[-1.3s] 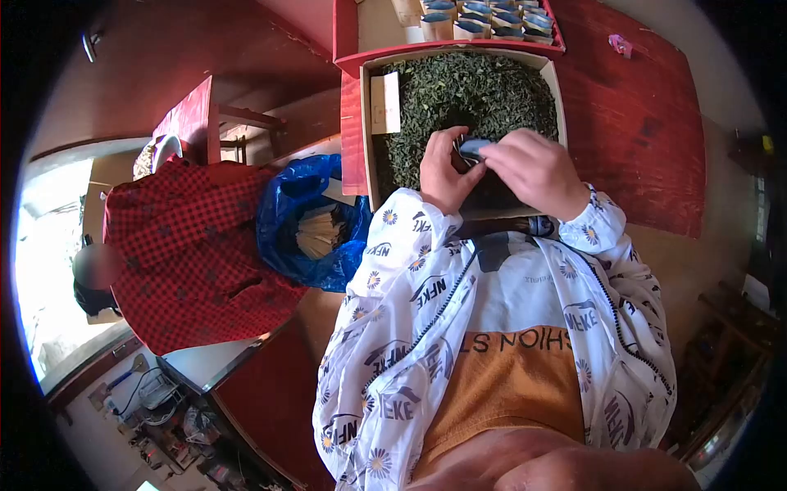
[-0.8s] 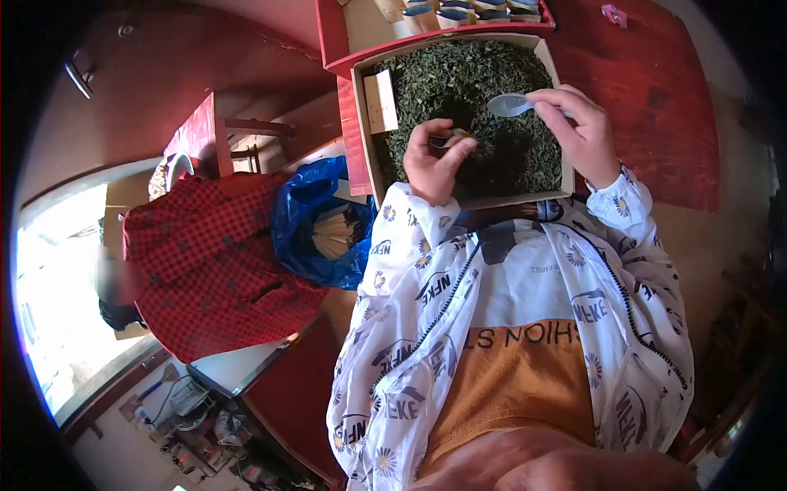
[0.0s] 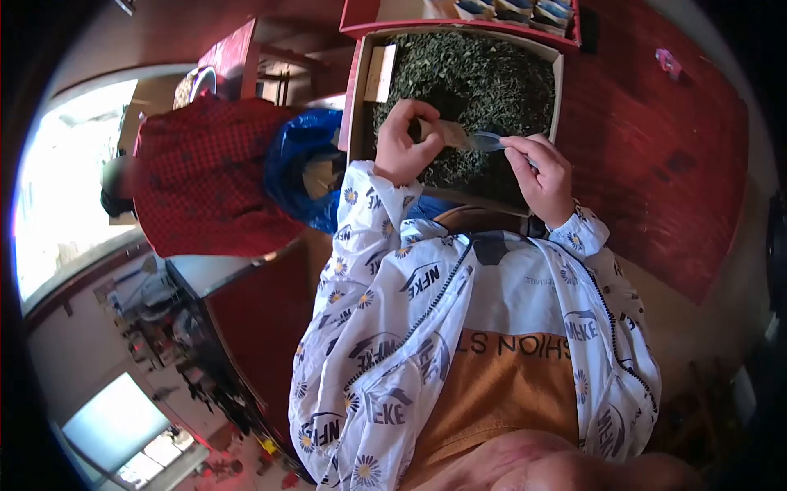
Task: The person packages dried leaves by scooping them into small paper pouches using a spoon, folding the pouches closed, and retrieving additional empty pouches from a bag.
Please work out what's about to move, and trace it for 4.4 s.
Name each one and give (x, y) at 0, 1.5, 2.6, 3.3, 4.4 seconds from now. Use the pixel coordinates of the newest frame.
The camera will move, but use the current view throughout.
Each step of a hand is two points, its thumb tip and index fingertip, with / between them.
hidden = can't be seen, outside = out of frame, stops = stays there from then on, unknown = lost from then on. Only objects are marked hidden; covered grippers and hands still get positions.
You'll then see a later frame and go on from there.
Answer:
clear plastic spoon: (496, 144) (482, 146) hidden (483, 134) (478, 126)
small kraft paper pouch: (445, 134) outside outside outside hidden
small kraft paper pouch: (380, 74) hidden (392, 55) (408, 105) (439, 132)
left hand: (434, 126)/(429, 113) outside (395, 69)/(388, 66) (418, 112)/(405, 90) (449, 152)/(434, 115)
right hand: (508, 151)/(506, 141) (497, 156)/(496, 148) (499, 150)/(498, 146) (502, 139)/(502, 134) (503, 127)/(495, 119)

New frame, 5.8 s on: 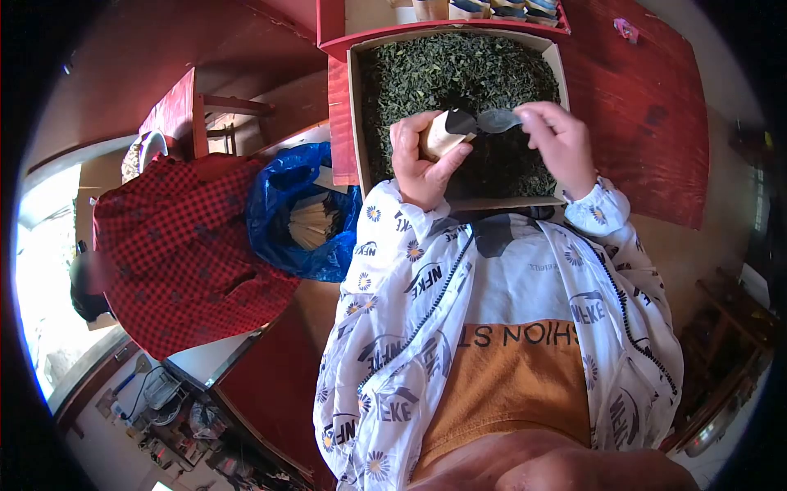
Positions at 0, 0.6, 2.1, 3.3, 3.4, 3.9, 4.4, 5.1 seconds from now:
clear plastic spoon: (507, 119) hidden (482, 132) (467, 143) (479, 136) (475, 132) (492, 140) (466, 137)
left hand: (471, 150)/(441, 119) (475, 158)/(446, 120) (480, 175)/(445, 117) (485, 163)/(450, 117) (484, 161)/(449, 117) (478, 155)/(440, 117) stops
right hand: (526, 114)/(517, 111) (482, 143)/(478, 147) (494, 142)/(487, 131) (489, 160)/(474, 149) (502, 150)/(491, 139) (495, 144)/(487, 132) (503, 129)/(495, 131) (486, 159)/(476, 147)

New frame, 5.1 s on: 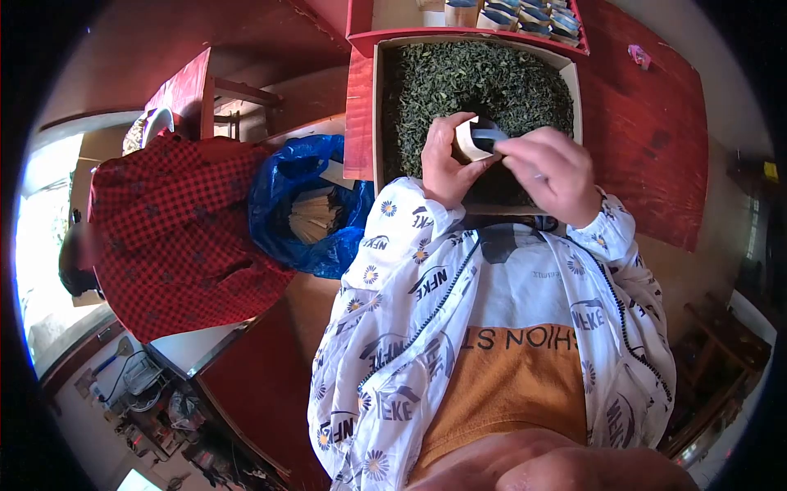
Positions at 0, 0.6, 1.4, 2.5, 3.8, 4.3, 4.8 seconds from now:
clear plastic spoon: (494, 137) (490, 141) (489, 151) (542, 155) (535, 154) (535, 166) (534, 178)
small kraft paper pouch: (473, 139) (476, 145) (474, 157) outside outside stops
left hand: (495, 159)/(473, 117) (497, 161)/(473, 120) (485, 158)/(482, 136) (372, 12)/(363, 10) outside (678, 483)/(704, 429) outside/(678, 488)
right hand: (511, 161)/(504, 148) (509, 157)/(505, 146) (510, 170)/(503, 159) (558, 160)/(556, 152) (547, 160)/(547, 155) (543, 187)/(540, 178) (548, 199)/(544, 193)

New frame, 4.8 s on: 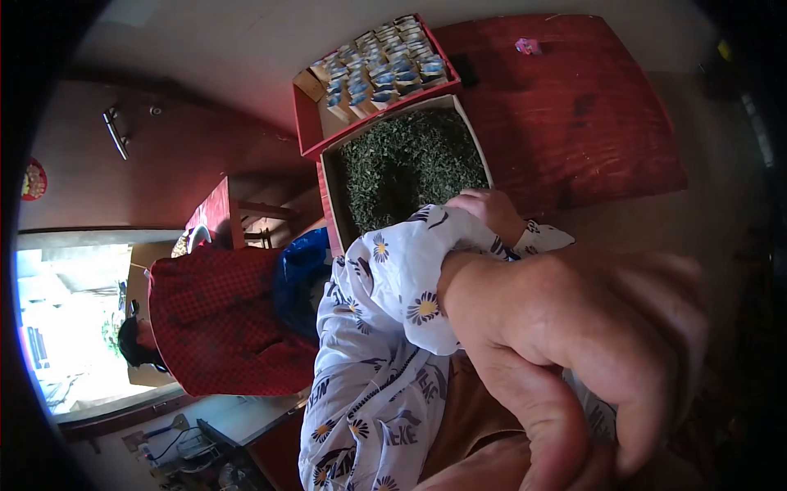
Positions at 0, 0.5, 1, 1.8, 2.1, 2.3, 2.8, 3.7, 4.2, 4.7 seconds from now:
stack of flat paper pouches: (323, 294) (323, 294) (323, 294) (323, 294) (323, 294) (323, 294) (334, 282) (273, 248) (352, 171) (352, 171)
left hand: (455, 484)/(579, 443) (509, 382)/(572, 354) (442, 342)/(473, 309) (376, 296)/(383, 276) (410, 301)/(411, 304) (407, 293)/(407, 294) (328, 278)/(327, 274) (273, 247)/(264, 236) (312, 192)/(304, 188) (346, 316)/(334, 331)
right hand: (454, 212)/(451, 209) (453, 216)/(452, 211) (451, 217)/(446, 212) (452, 208)/(446, 202) (449, 196)/(445, 192) (453, 201)/(449, 198) (447, 203)/(443, 199) stops

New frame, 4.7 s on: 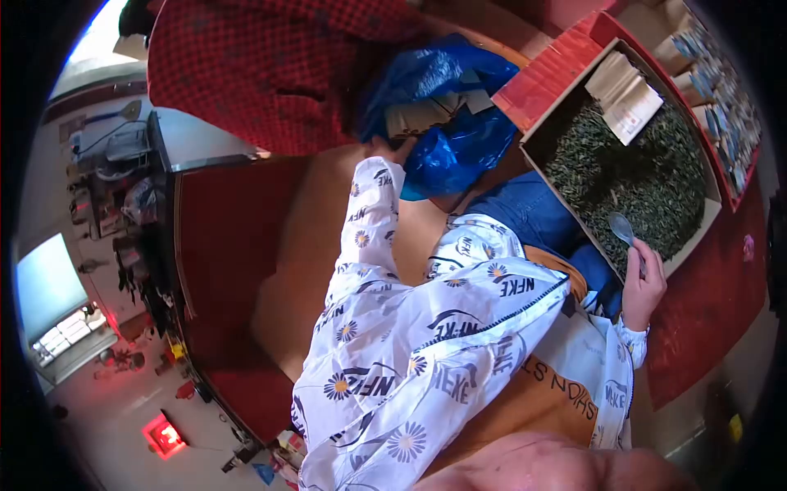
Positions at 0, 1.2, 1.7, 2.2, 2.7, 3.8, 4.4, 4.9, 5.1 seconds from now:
clear plastic spoon: (626, 233) (636, 241) (644, 243) (648, 247) hidden (646, 239) (666, 262) (690, 274) (693, 275)
small kraft paper pouch: hidden hidden hidden (646, 171) (620, 227) (618, 213) (626, 221) (634, 206) (638, 213)
left hand: (409, 141)/(379, 138) (638, 141)/(632, 121) (626, 127)/(621, 94) (645, 175)/(650, 146) (631, 210)/(660, 198) (606, 192)/(615, 174) (612, 210)/(639, 203) (630, 237)/(646, 200) (631, 237)/(650, 200)
right hand: (634, 251)/(636, 241) (641, 257)/(644, 251) (645, 259)/(649, 255) (647, 263)/(650, 257) (642, 264)/(641, 263) (649, 252)/(651, 247) (671, 272)/(673, 266) (692, 300)/(698, 288) (694, 301)/(700, 289)

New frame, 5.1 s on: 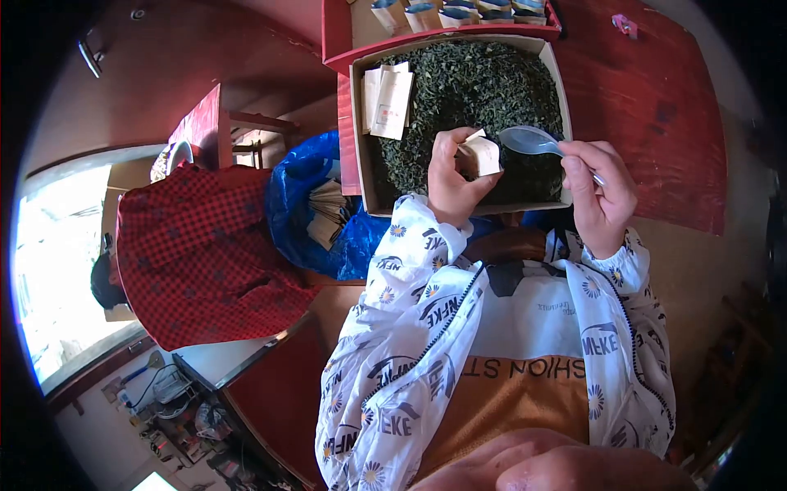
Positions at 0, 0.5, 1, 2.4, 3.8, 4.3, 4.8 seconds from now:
clear plastic spoon: (541, 144) (538, 145) (528, 147) (534, 149) (518, 158) (496, 132) (490, 158)
small kraft paper pouch: (480, 155) (485, 157) (487, 155) (504, 161) (489, 161) (440, 148) (458, 149)
left hand: (497, 176)/(475, 135) (496, 175)/(477, 136) (490, 176)/(476, 139) (518, 188)/(495, 141) (495, 186)/(481, 144) (461, 171)/(434, 133) (474, 170)/(446, 136)
right hand: (572, 157)/(565, 140) (563, 163)/(557, 147) (553, 163)/(548, 150) (543, 139)/(532, 144) (534, 147)/(522, 149) (510, 140)/(506, 130) (498, 154)/(492, 157)

